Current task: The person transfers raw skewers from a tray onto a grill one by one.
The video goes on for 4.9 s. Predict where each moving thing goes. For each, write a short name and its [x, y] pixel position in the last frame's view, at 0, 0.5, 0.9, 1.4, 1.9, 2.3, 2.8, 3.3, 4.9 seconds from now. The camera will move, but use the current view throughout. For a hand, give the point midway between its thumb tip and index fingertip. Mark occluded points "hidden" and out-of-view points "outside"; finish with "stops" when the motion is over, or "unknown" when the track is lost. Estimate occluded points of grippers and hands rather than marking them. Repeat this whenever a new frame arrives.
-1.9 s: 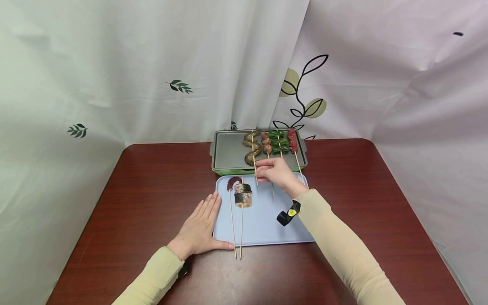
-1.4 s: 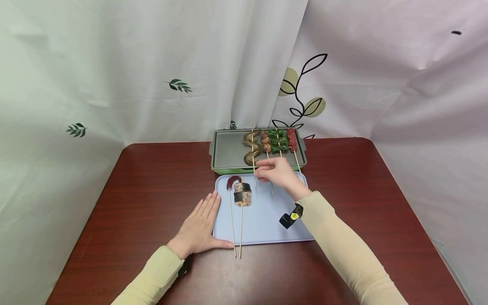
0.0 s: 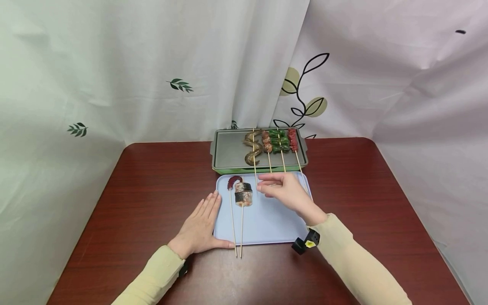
right hand: [255, 184] [254, 198] [252, 209] [247, 219] [242, 226] [240, 229] [241, 229] [244, 229] [246, 232]

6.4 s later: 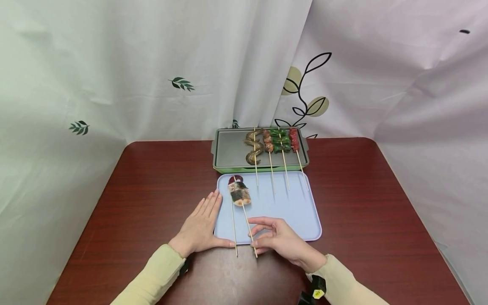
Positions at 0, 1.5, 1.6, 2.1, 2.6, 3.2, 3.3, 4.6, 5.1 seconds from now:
fish piece skewer: [242, 201] [242, 170] [242, 167] [245, 158] [243, 152] [237, 142] [237, 142] [236, 150] [236, 150]
right hand: [246, 235] [244, 205] [244, 202] [245, 188] [241, 178] [235, 164] [234, 163] [232, 172] [233, 175]

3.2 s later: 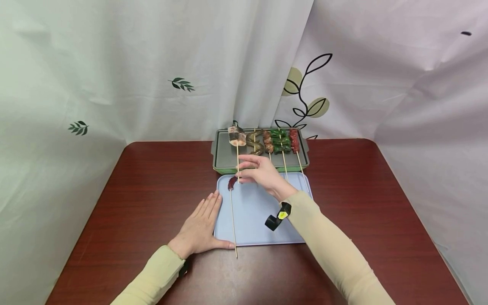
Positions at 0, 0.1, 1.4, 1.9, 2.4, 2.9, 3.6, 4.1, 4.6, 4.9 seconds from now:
right hand: [235, 165] [234, 164] [232, 173] [233, 176] [235, 182] [238, 199] [231, 226] [230, 229] stops

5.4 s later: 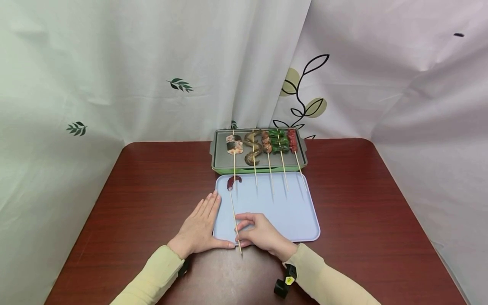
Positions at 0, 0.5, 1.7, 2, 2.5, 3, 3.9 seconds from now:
dark red octopus tentacle skewer: [231, 198] [230, 198] [220, 195] [216, 189] [219, 167] [222, 154] [220, 147]
right hand: [231, 229] [229, 229] [225, 233] [223, 230] [224, 207] [222, 188] [216, 168]

